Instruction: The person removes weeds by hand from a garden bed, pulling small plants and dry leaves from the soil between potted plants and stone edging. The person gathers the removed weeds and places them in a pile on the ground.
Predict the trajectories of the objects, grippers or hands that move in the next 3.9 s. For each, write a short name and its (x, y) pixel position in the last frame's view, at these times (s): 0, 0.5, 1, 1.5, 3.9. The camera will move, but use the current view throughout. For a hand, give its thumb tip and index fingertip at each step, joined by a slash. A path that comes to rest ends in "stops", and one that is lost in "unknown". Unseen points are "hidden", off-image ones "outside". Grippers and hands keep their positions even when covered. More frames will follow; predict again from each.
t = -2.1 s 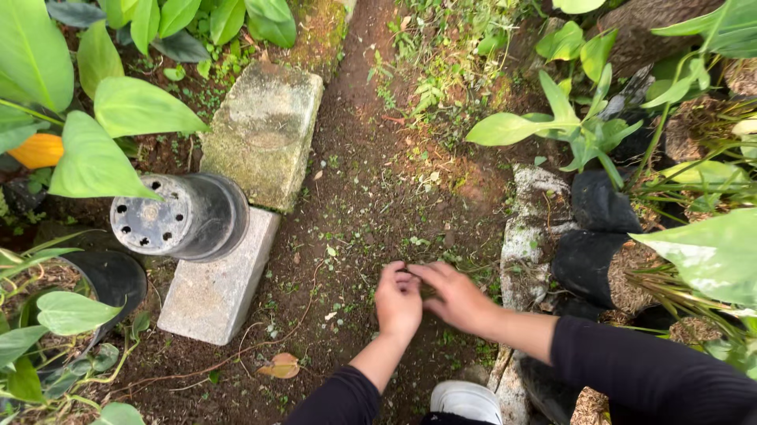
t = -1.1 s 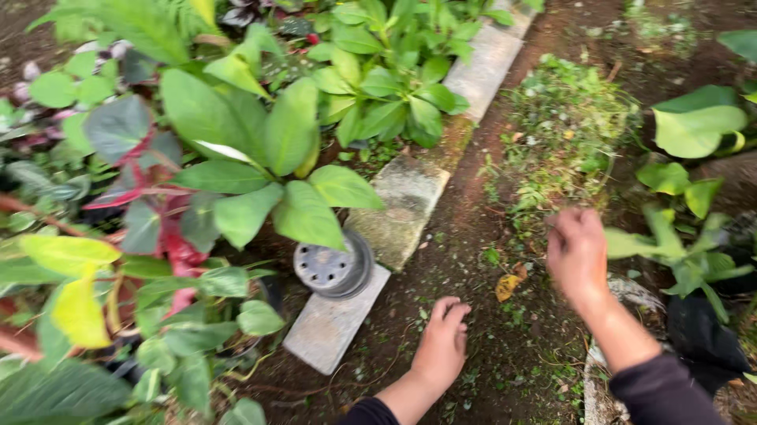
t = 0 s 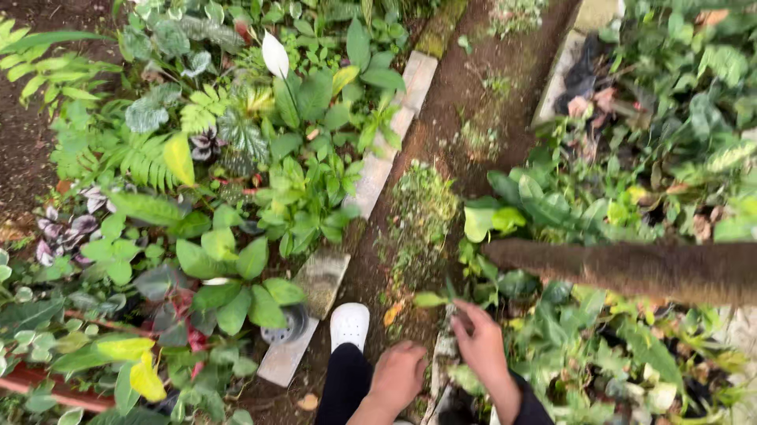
left hand: (418, 361)/(419, 355) (266, 284)/(262, 276) (391, 213)/(382, 199) (406, 152)/(398, 152) outside
right hand: (452, 327)/(453, 309) (480, 222)/(487, 207) (525, 156)/(527, 142) (503, 31)/(498, 27) outside

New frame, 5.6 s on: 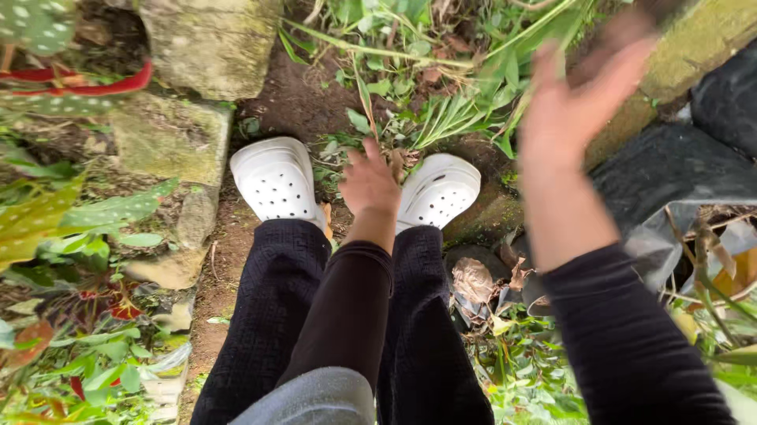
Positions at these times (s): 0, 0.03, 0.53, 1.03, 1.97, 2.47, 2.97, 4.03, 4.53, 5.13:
bundle of long green weeds: (438, 65) (435, 68) (422, 70) (413, 60) hidden hidden (499, 50) (474, 64) (473, 76) outside
left hand: (402, 167)/(362, 144) (402, 164)/(365, 148) (324, 138)/(322, 115) (334, 169)/(345, 137) (372, 169)/(379, 135) (350, 161)/(345, 128) (357, 131)/(325, 124) (432, 107)/(433, 100) (386, 134)/(383, 83) (416, 98)/(420, 60)
right hand: (514, 52)/(626, 20) (514, 52)/(626, 20) (361, 163)/(362, 148) (478, 36)/outside unknown

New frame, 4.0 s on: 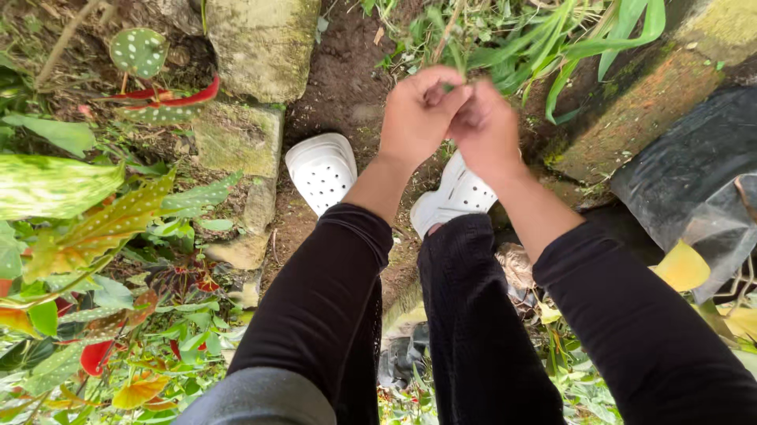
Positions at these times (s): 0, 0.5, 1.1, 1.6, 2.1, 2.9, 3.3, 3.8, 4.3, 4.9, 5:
bundle of long green weeds: (509, 41) (510, 53) outside outside outside outside outside outside stops
left hand: (466, 90)/(466, 83) (424, 122)/(418, 71) (448, 82)/(451, 45) (430, 50)/(446, 17) (510, 38)/(536, 14) outside outside outside outside unknown

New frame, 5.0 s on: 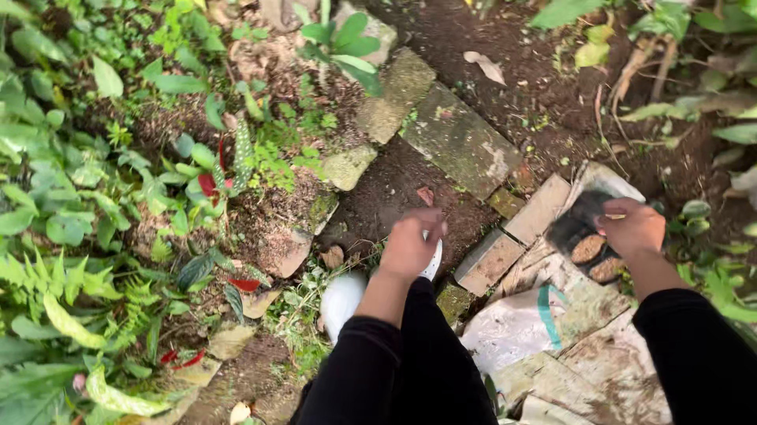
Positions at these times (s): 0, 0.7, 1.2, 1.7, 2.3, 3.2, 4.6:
left hand: (437, 230)/(437, 216) (401, 201)/(400, 196) (403, 128)/(402, 120) (433, 117)/(431, 106) (456, 123)/(456, 119) (461, 127)/(462, 122) (395, 101)/(396, 81)
right hand: (592, 218)/(597, 206) (409, 136)/(415, 113) (423, 115)/(418, 113) (553, 102)/(543, 85) (552, 122)/(545, 117) (570, 108)/(568, 103) (421, 80)/(419, 82)

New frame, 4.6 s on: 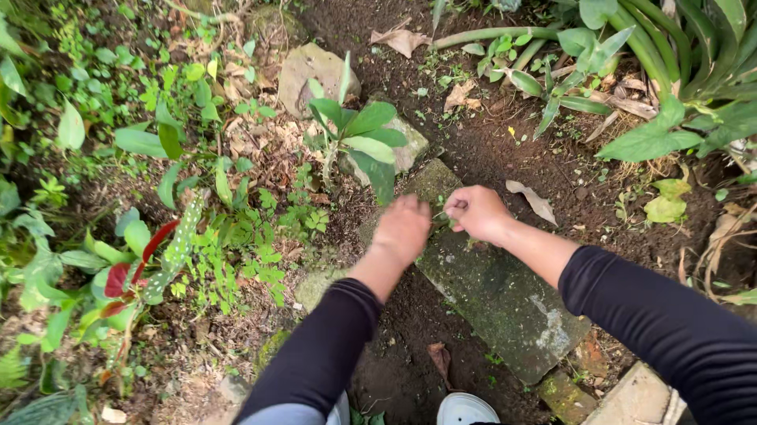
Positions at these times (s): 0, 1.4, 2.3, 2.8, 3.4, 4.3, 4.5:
small crumpled brown dry leaf: (460, 97) hidden hidden hidden hidden hidden (421, 106)
small leafy green weed: hidden (490, 77) (481, 92) (482, 79) (470, 90) (442, 108) (447, 79)
left hand: (413, 227)/(417, 206) (424, 239)/(419, 214) stops
right hand: (448, 209)/(445, 211) (452, 108)/(443, 96) (451, 120)/(452, 98) (469, 104)/(473, 78) (470, 118)/(455, 116) (435, 121)/(426, 109) (436, 102)/(423, 83)

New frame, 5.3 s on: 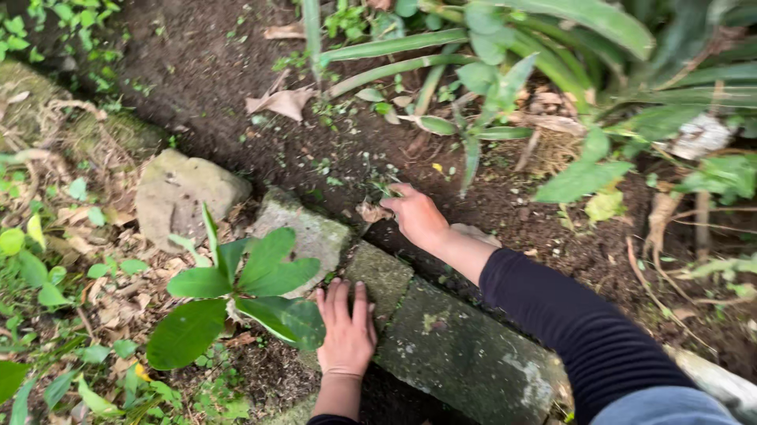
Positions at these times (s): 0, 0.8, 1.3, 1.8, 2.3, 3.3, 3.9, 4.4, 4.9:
small crumpled brown dry leaf: (373, 213) (401, 237) (401, 237) (401, 237) (401, 237) hidden hidden hidden hidden
left hand: (371, 307)/(360, 282) (349, 288)/(339, 268) (351, 293)/(342, 273) (511, 318)/(492, 274) (386, 290)/(401, 262) (240, 385)/(234, 373) outside outside/(211, 424) (234, 401)/(248, 395)
right hand: (404, 213)/(384, 202) (603, 275)/(594, 258) (521, 235)/(524, 232) (462, 287)/(414, 309) outside (244, 363)/(239, 361) (218, 361)/(215, 361) (223, 341)/(225, 342) (252, 416)/(239, 415)

